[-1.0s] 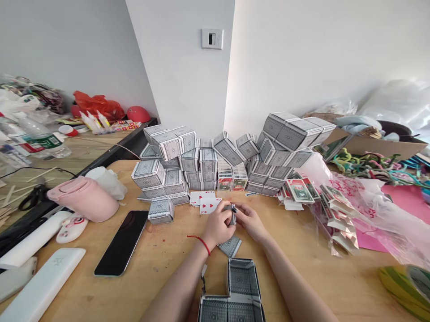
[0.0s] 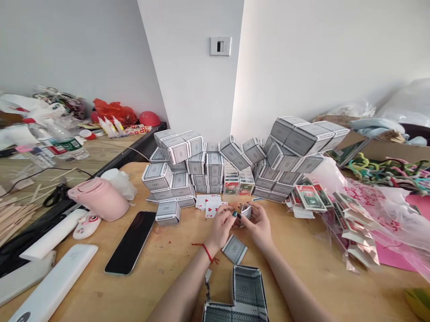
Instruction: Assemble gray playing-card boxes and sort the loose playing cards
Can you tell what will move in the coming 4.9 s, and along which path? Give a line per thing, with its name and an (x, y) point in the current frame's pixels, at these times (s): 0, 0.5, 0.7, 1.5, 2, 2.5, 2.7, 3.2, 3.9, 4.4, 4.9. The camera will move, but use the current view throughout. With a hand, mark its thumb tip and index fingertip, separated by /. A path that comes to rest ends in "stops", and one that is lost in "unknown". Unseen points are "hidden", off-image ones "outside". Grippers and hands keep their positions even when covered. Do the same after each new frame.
folded gray playing-card piece: (245, 214) (239, 215) (239, 214) (235, 214) (235, 213) (235, 215) (235, 216) (232, 213) (232, 215) stops
left hand: (236, 218)/(236, 225) (236, 220)/(233, 222) (238, 224)/(232, 223) (235, 224)/(235, 205) (230, 223)/(234, 205) (228, 224)/(235, 207) (228, 224)/(236, 208) (225, 221)/(231, 205) (224, 209)/(227, 208) (228, 211)/(230, 208) (233, 212)/(233, 210)
right hand: (241, 217)/(248, 205) (238, 223)/(244, 203) (243, 217)/(242, 203) (241, 223)/(238, 204) (242, 214)/(237, 223) (240, 215)/(234, 222) (240, 215)/(236, 224) (235, 222)/(230, 214) (238, 222)/(230, 219) (239, 219)/(235, 219) (239, 211)/(237, 213)

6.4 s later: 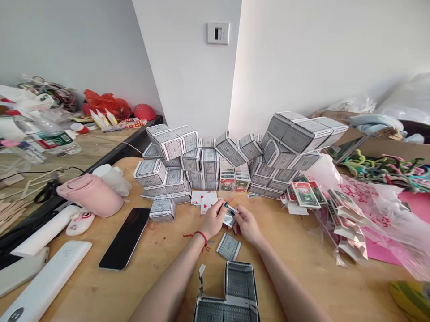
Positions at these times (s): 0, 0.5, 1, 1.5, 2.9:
folded gray playing-card piece: (229, 216) (231, 215) (234, 216) (235, 217) (244, 205)
red heart playing cards: (208, 206) (208, 206) (208, 206) (208, 206) (231, 213)
left hand: (227, 206)/(229, 211) (227, 206)/(227, 214) (229, 209)/(230, 216) (228, 210)/(228, 221) (221, 204)/(220, 204)
right hand: (232, 212)/(232, 217) (236, 209)/(235, 215) (238, 207)/(237, 215) (240, 210)/(237, 216) (240, 208)/(239, 211)

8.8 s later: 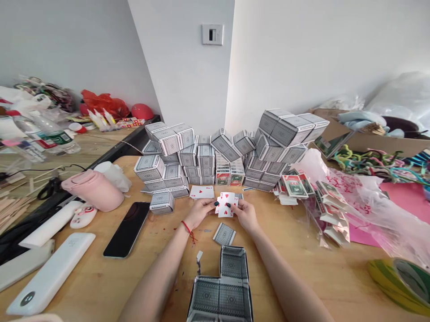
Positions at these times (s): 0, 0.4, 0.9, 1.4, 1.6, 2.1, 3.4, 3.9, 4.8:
left hand: (218, 205)/(222, 202) (222, 204)/(222, 203) (222, 202)/(221, 206) (218, 200)/(216, 208) (218, 200)/(217, 208) (217, 199)/(216, 212) (225, 210)/(224, 214) (225, 210)/(225, 213) (219, 205)/(219, 212)

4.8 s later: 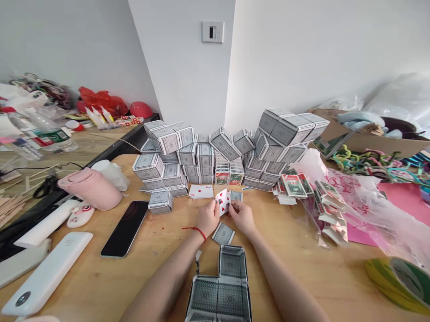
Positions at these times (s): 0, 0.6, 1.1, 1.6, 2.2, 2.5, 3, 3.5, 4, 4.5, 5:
red heart playing cards: (222, 202) (221, 200) (222, 206) (215, 204) (215, 202) (221, 204) (223, 207) (223, 209) (223, 209) (222, 211) (224, 214)
left hand: (218, 205)/(218, 211) (216, 201)/(215, 208) (223, 206)/(223, 207) (224, 203)/(226, 207) (225, 202)/(224, 206) (217, 201)/(220, 202) (219, 202)/(223, 196) (218, 203)/(222, 202) (218, 203)/(222, 198) (216, 203)/(221, 202) (217, 204)/(221, 205)
right hand: (229, 205)/(227, 208) (232, 202)/(227, 207) (227, 206)/(229, 211) (221, 210)/(221, 217) (221, 209)/(220, 217) (224, 208)/(223, 205) (228, 205)/(228, 198) (229, 204)/(229, 201) (229, 204)/(228, 201) stops

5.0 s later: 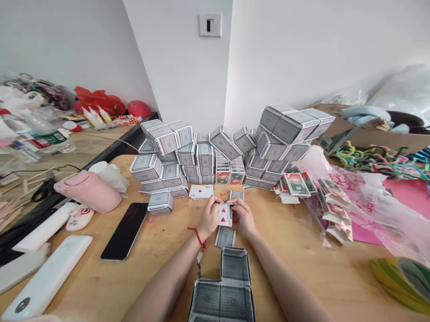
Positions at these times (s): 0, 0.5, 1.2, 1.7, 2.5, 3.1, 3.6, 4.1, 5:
red heart playing cards: (225, 215) (224, 215) (222, 211) (222, 211) (222, 211) (223, 212) (223, 213) (225, 200) (228, 202)
left hand: (218, 205)/(222, 206) (219, 206)/(224, 208) (222, 203)/(225, 200) (223, 202)/(225, 202) (219, 200)/(223, 204) (223, 203)/(226, 205) (222, 202)/(225, 206) (218, 201)/(216, 198) (220, 202)/(223, 200)
right hand: (232, 207)/(228, 204) (229, 205)/(230, 208) (228, 204)/(228, 207) (226, 205)/(226, 208) (225, 205)/(225, 208) (224, 207)/(227, 211) (223, 207)/(224, 209) (231, 200)/(233, 205) (236, 199)/(235, 200)

